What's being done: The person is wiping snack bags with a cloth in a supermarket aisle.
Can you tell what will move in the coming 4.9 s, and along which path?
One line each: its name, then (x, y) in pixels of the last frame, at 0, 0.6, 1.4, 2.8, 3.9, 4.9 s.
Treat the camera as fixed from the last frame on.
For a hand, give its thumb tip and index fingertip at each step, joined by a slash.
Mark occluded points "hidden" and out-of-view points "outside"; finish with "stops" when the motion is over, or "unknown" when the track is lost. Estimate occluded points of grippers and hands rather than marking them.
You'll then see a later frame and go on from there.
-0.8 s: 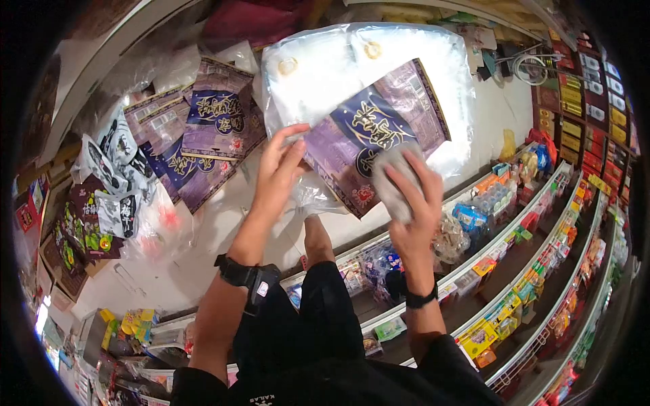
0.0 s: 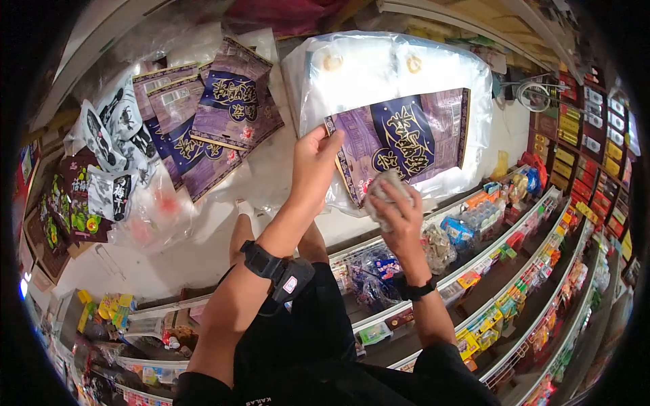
grey cloth: (384, 196) (455, 119) (408, 220) (399, 212) (476, 227) (410, 132)
purple snack bag with gold lettering: (401, 142) (392, 145) (172, 121) (264, 116) stops
purple snack bag with gold lettering: (231, 94) (231, 94) hidden (225, 115) (379, 123) (392, 160)
left hand: (342, 132)/(350, 132) (346, 138)/(351, 142) (136, 199)/(146, 174) (229, 72)/(219, 65) (357, 98)/(358, 70) (356, 82)/(373, 87)
right hand: (378, 213)/(373, 195) (457, 118)/(453, 91) (412, 220)/(412, 199) (398, 213)/(399, 192) (491, 236)/(501, 217) (385, 128)/(377, 88)

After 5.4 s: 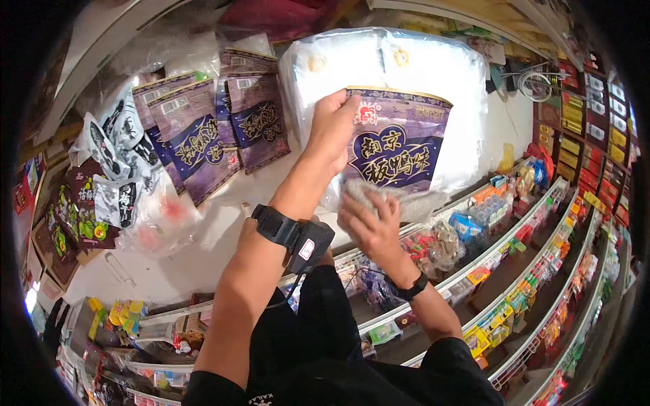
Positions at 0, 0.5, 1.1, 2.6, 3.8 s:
grey cloth: (386, 201) (384, 136) (400, 171) (404, 195) (460, 125)
purple snack bag with gold lettering: (394, 150) (399, 152) (385, 157) (416, 141) (404, 144)
left hand: (363, 97)/(375, 95) (362, 93)/(371, 91) (353, 92)/(366, 103) (344, 127)/(362, 125) (361, 151)/(357, 138)
right hand: (355, 226)/(349, 212) (377, 154)/(373, 129) (386, 188)/(388, 156) (394, 212)/(399, 179) (462, 122)/(454, 97)

